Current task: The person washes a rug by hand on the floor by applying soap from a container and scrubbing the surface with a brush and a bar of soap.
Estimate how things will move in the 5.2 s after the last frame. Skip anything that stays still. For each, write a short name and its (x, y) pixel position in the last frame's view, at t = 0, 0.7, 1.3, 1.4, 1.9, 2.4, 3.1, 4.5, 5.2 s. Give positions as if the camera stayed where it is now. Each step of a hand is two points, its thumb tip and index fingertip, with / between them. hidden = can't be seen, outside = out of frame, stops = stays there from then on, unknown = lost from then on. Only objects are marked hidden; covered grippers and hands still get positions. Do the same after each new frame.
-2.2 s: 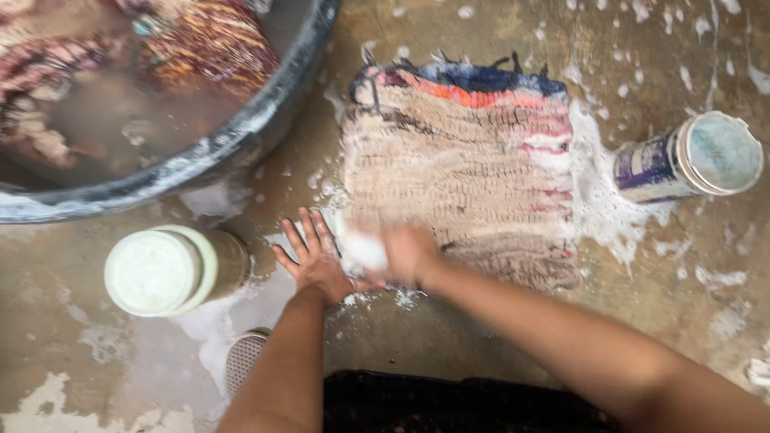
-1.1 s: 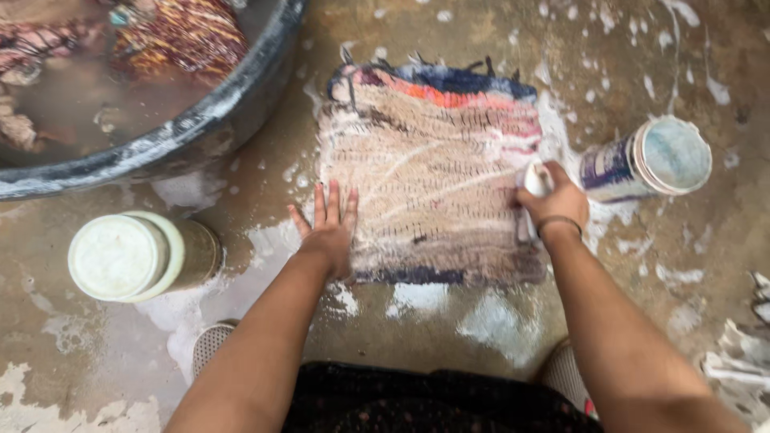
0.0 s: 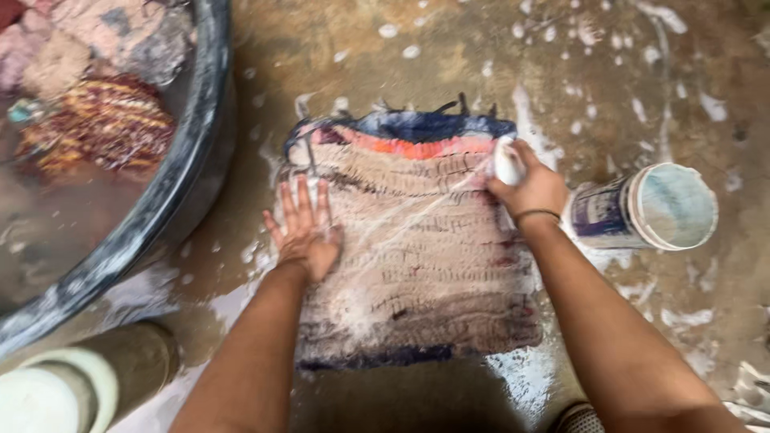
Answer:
white scrub brush: (508, 168) (391, 275) (422, 301) (369, 323) (367, 340) (507, 304) (427, 341) (325, 329) (349, 310)
left hand: (339, 227)/(320, 183) (354, 223)/(323, 177) (364, 264)/(340, 215) (362, 286)/(340, 232) (359, 372)/(342, 274) (351, 368)/(348, 274) (313, 348)/(310, 290) (327, 379)/(280, 284) (325, 382)/(280, 283)
right hand: (481, 193)/(509, 152) (386, 306)/(396, 266) (423, 316)/(431, 281) (373, 353)/(390, 306) (363, 370)/(381, 328) (473, 322)/(502, 313) (410, 352)/(431, 332) (335, 357)/(340, 309) (353, 338)/(348, 276)

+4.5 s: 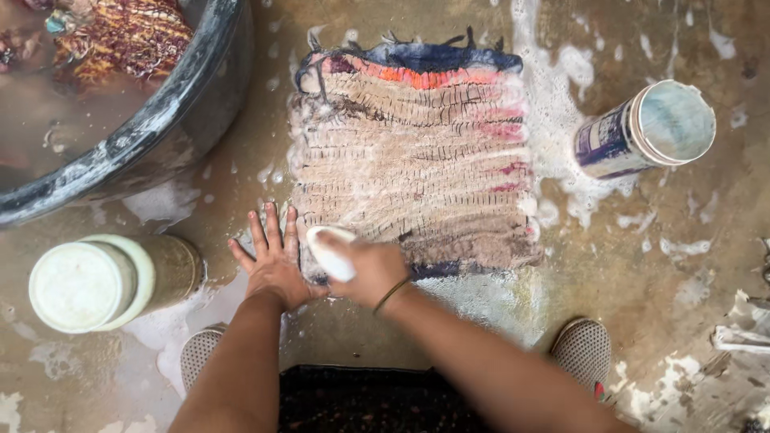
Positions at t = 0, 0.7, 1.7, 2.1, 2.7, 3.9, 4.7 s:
white scrub brush: (331, 254) (352, 234) (326, 238) (478, 133) (530, 220) (474, 288) (492, 293)
left hand: (334, 296)/(288, 210) (332, 297)/(288, 209) (338, 295)/(295, 214) (338, 297)/(292, 211) (333, 295)/(287, 214) (423, 251)/(431, 247) (466, 273)/(468, 287)
right hand: (341, 279)/(345, 236) (357, 259)/(351, 203) (336, 259)/(329, 216) (447, 156)/(467, 123) (490, 235)/(518, 192) (472, 250)/(466, 229) (500, 251)/(480, 239)

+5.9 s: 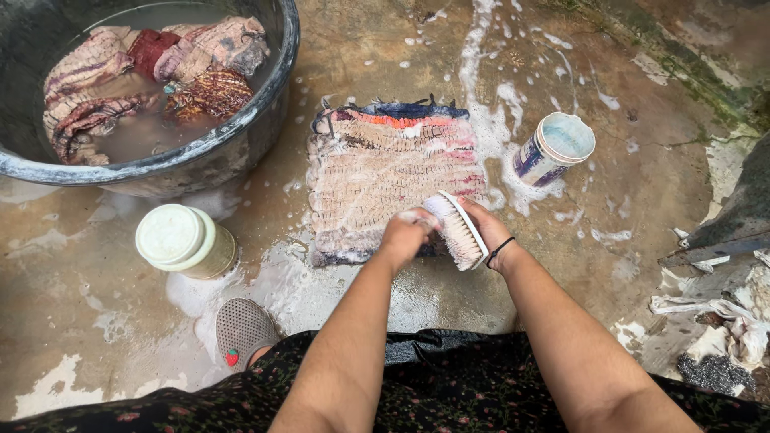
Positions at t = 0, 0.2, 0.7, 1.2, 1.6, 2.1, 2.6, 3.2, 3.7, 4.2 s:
white scrub brush: (457, 230) (459, 235) (486, 239) (468, 230) (459, 224) stops
left hand: (434, 225)/(439, 224) (421, 210)/(428, 211) (392, 225)/(394, 227) (426, 235)/(426, 243) (411, 197)/(418, 203) (407, 185)/(405, 184) (395, 110)/(381, 90) (356, 84)/(348, 71) (331, 67)/(325, 56) (343, 92)/(319, 67)
right hand: (463, 198)/(449, 204) (463, 202)/(451, 203) (490, 209)/(478, 208) (469, 203)/(467, 197) (416, 218)/(413, 198) (422, 169)/(419, 168) (406, 109)/(407, 108) (412, 54)/(416, 42) (436, 94)/(427, 73) (461, 109)/(459, 97)

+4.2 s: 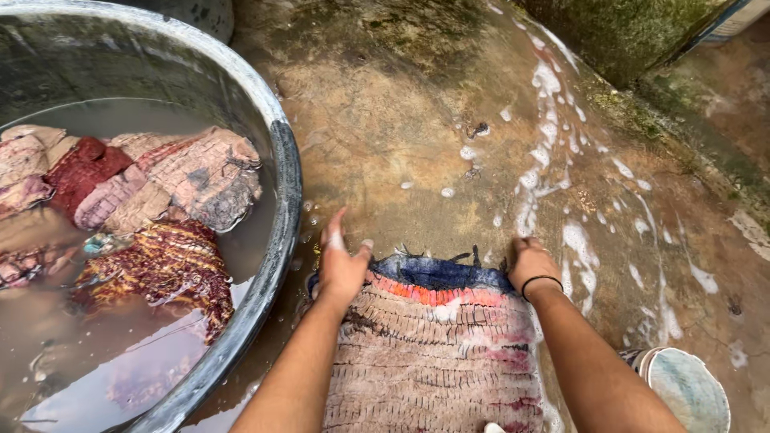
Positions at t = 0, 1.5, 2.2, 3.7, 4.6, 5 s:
small purple and white plastic bucket: (676, 391) outside (185, 292) (49, 339) outside outside
left hand: (370, 245)/(341, 208) (452, 414)/(411, 309) (93, 289)/(155, 296) (110, 310)/(97, 301) outside outside
right hand: (520, 265)/(516, 244) (558, 380)/(553, 371) (471, 386)/(468, 300) (206, 410)/(227, 296) (456, 346)/(434, 357) (451, 353)/(435, 358)

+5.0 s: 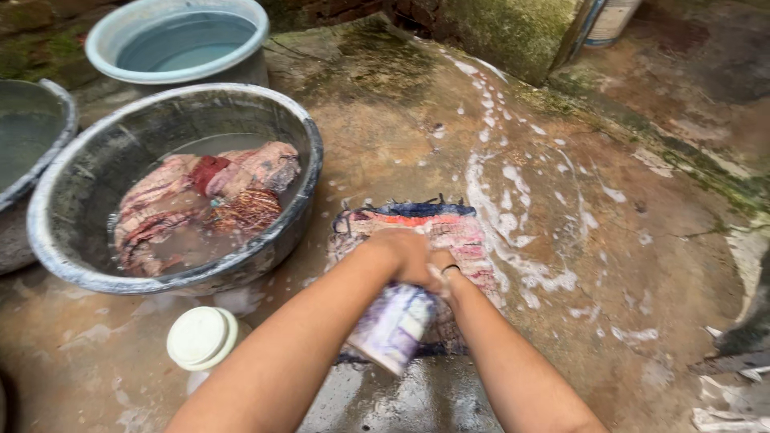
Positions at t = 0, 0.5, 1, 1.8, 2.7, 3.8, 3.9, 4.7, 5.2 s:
white scrub brush: (469, 320) (469, 320) (469, 320) (469, 320) (367, 308) (411, 250) (356, 322) (345, 227) (342, 242)
small purple and white plastic bucket: (395, 322) (419, 289) (444, 207) (547, 260) stops
left hand: (437, 298)/(416, 265) (400, 271)/(396, 268) (396, 259)/(402, 259) (377, 311)/(358, 279) (345, 301)/(342, 283) (332, 300)/(328, 281) (331, 301)/(327, 284) (321, 305)/(308, 292) (322, 309)/(308, 295)
right hand: (411, 248)/(405, 256) (433, 276)/(428, 253) (421, 228)/(411, 209) (568, 275)/(593, 265) (380, 333)/(381, 301) (408, 272)/(419, 262) (382, 305)/(378, 282) (352, 258)/(343, 230) (349, 255)/(341, 234)

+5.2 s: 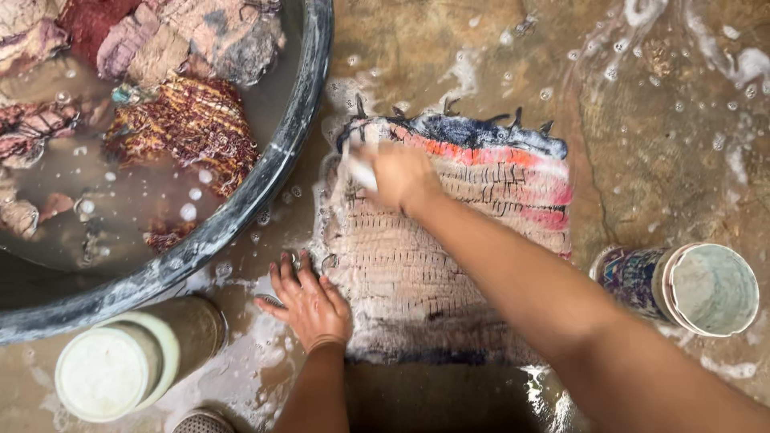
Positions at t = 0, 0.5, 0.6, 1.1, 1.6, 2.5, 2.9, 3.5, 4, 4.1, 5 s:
white scrub brush: (361, 170) (362, 146) (354, 157) (510, 180) (564, 241) (662, 377) stops
beige woven rug with navy edges: (450, 241) (450, 241) (450, 241) (450, 241) (450, 241) (449, 243) (446, 247) (445, 262) (443, 255) (442, 252) (448, 271)
left hand: (324, 277)/(304, 252) (324, 278)/(304, 253) (324, 278)/(303, 252) (340, 286)/(345, 240) (353, 290)/(358, 241) (371, 344)/(394, 317) (379, 334)/(372, 279) (443, 351)/(422, 269) (445, 295)/(412, 263) (447, 288)/(409, 267) (414, 385)/(399, 327)
right hand: (370, 197)/(360, 159) (370, 184)/(361, 143) (353, 196)/(347, 147) (483, 206)/(503, 182) (533, 259)/(565, 234) (553, 376)/(548, 325) (560, 315)/(551, 299) (475, 338)/(487, 268) (460, 296)/(484, 266) (460, 290)/(485, 266) (520, 384)/(521, 338)

